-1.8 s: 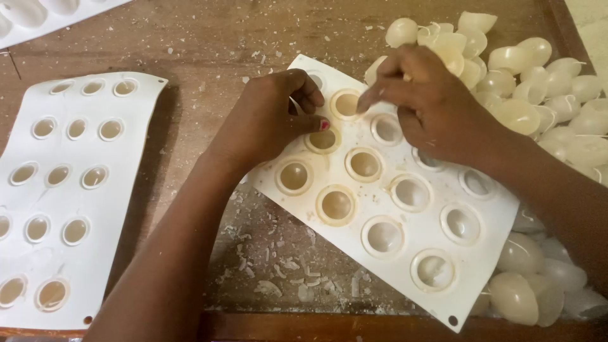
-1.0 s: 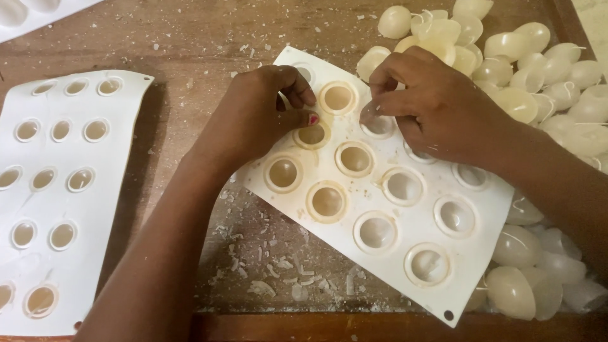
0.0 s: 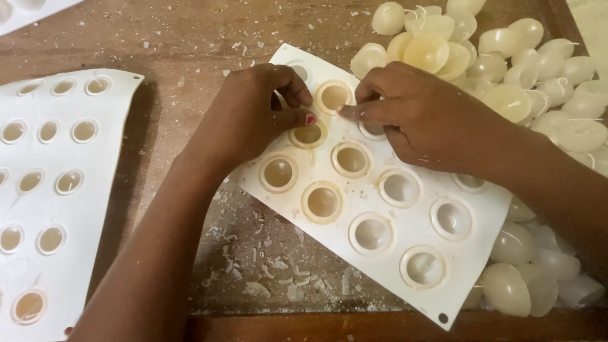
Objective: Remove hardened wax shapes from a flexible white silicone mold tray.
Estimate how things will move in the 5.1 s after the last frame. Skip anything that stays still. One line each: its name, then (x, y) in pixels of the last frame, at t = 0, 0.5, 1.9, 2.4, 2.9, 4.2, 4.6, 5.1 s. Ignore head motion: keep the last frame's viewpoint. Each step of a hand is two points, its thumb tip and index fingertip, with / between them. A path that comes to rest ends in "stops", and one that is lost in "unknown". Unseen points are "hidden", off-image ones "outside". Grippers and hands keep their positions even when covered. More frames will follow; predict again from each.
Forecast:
left hand: (306, 119)/(301, 105) (308, 120)/(303, 105) (314, 151)/(311, 135) (350, 149)/(355, 136) (371, 209)/(382, 174) (397, 177)/(396, 153) (398, 177)/(399, 141) (421, 174)/(430, 129)
right hand: (384, 125)/(360, 121) (366, 127)/(355, 118) (396, 149)/(389, 136) (403, 157)/(388, 146) (415, 158)/(412, 158) (454, 142)/(444, 128) (456, 157)/(440, 122) (456, 139)/(450, 112)

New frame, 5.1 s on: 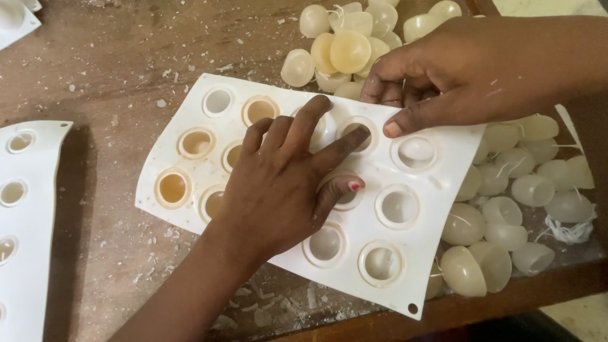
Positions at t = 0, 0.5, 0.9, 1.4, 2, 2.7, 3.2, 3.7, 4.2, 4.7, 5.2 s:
white silicone mold tray with stained round cavities: (304, 186) (294, 186) (291, 181) (292, 183) (293, 179) (280, 185) (271, 189) (270, 184) (279, 183) (257, 199) (277, 193)
left hand: (355, 181)/(358, 132) (359, 178)/(350, 127) (350, 164)/(336, 138) (336, 146)/(325, 115) (233, 81)/(226, 79) (171, 54)/(163, 53) (128, 54)/(127, 54) (140, 50)/(130, 51) (179, 123)/(161, 133) (170, 90)/(155, 104) (196, 124)/(172, 92)
right hand: (388, 137)/(383, 108) (419, 149)/(395, 89) (412, 140)/(393, 77) (408, 124)/(393, 55) (363, 137)/(344, 116) (335, 71)/(330, 69) (322, 135)/(311, 136) (325, 128)/(296, 114) (331, 134)/(305, 117) (284, 208)/(256, 174) (282, 209)/(259, 177)

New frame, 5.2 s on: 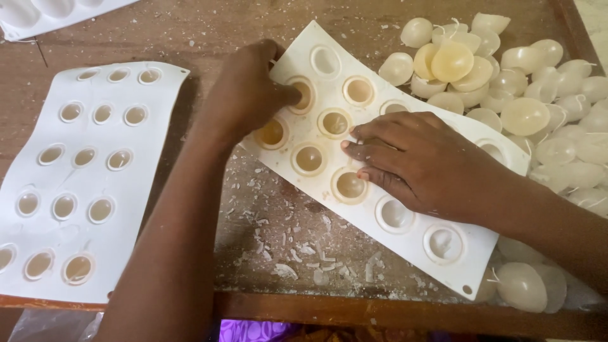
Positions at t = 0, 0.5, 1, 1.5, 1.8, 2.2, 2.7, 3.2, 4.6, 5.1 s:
white silicone mold tray with stained round cavities: (378, 160) (382, 161) (369, 151) (364, 147) (371, 155) (367, 158) (379, 174) (378, 158) (393, 165) (396, 168)
yellowish hollow wax shell: (270, 132) (270, 132) (270, 132) (270, 132) (270, 132) (270, 132) (270, 132) (270, 132) (305, 106) (315, 104)
left hand: (297, 98)/(283, 67) (298, 95)/(281, 62) (275, 72)/(279, 67) (275, 57)/(278, 56) (270, 93)/(232, 118) (269, 112)/(247, 106) (263, 93)/(261, 98) (261, 91)/(271, 91) (306, 136)/(297, 136) (309, 138)/(308, 127)
right hand: (366, 180)/(351, 150) (363, 163)/(351, 140) (351, 110)/(318, 110) (345, 112)/(333, 109) (344, 106)/(340, 98) (356, 157)/(339, 145) (414, 63)/(414, 52) (267, 90)/(274, 57) (290, 70)/(305, 92) (313, 78)/(305, 80)

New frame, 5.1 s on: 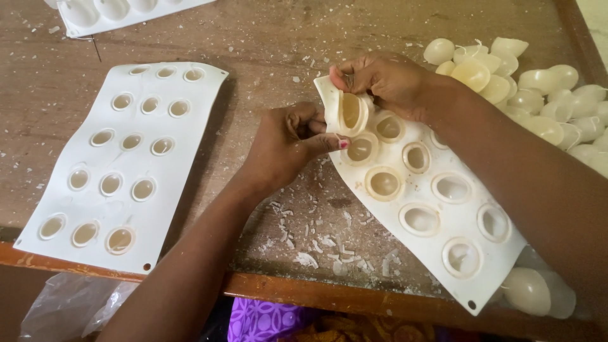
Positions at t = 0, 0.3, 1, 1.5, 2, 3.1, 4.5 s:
yellowish hollow wax shell: (351, 110) (346, 112) (331, 108) (333, 107) (335, 97) (346, 92) (357, 91)
left hand: (340, 141)/(338, 131) (335, 142)/(331, 138) (318, 103)/(325, 111) (312, 106)/(320, 115) (316, 109)/(315, 110) (354, 131)/(358, 128) (357, 121)/(355, 116)
right hand: (344, 90)/(338, 91) (332, 87)/(342, 107) (325, 92)/(330, 103) (336, 85)/(329, 97) (328, 66)/(325, 86) (336, 60)/(333, 78) (328, 72)/(325, 77)

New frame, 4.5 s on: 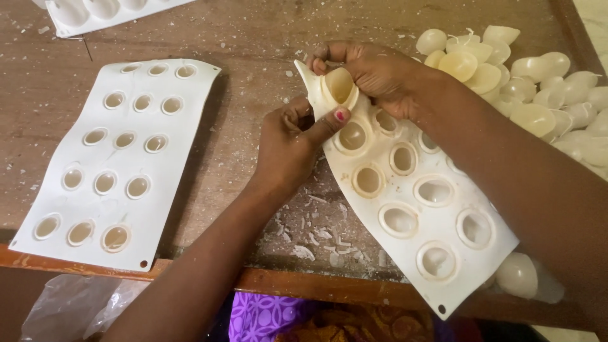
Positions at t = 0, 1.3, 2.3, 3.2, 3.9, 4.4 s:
white silicone mold tray with stained round cavities: (407, 168) (399, 159) stops
yellowish hollow wax shell: (339, 85) (319, 85) (387, 40) (419, 62) stops
left hand: (343, 117)/(342, 112) (294, 102)/(309, 108) (289, 90)/(296, 108) (291, 93)/(292, 98) (285, 100)/(289, 100) (288, 91)/(291, 93)
right hand: (313, 68)/(311, 73) (309, 102)/(308, 86) (374, 20)/(378, 30) (421, 55)/(423, 49) (323, 102)/(317, 94) (315, 103)/(318, 91)

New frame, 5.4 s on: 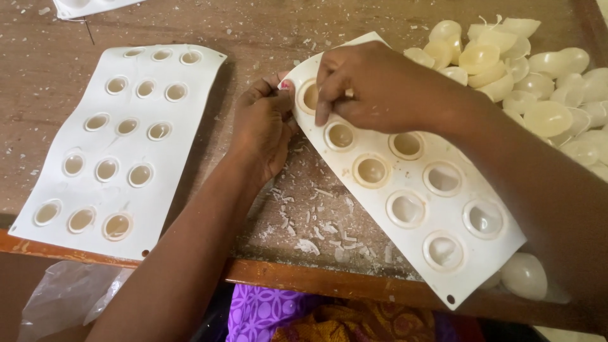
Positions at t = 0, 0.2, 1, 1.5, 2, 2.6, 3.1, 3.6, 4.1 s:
white silicone mold tray with stained round cavities: (407, 157) (407, 156) (412, 156) (398, 150) (415, 148) (412, 149) (415, 149) (417, 160) (420, 162)
left hand: (288, 86)/(295, 78) (294, 70)/(306, 83) (319, 97)/(306, 78) (307, 77)/(315, 73) (363, 126)/(355, 110) (351, 124)/(356, 113) (360, 144)/(350, 122) (365, 144)/(355, 138) (370, 157)/(362, 136)
right hand: (338, 112)/(320, 119) (357, 81)/(345, 73) (367, 107)/(378, 101) (353, 125)/(357, 75) (384, 71)/(405, 68) (362, 120)/(380, 70) (363, 95)/(397, 72) (358, 112)/(344, 88) (359, 101)/(367, 93)

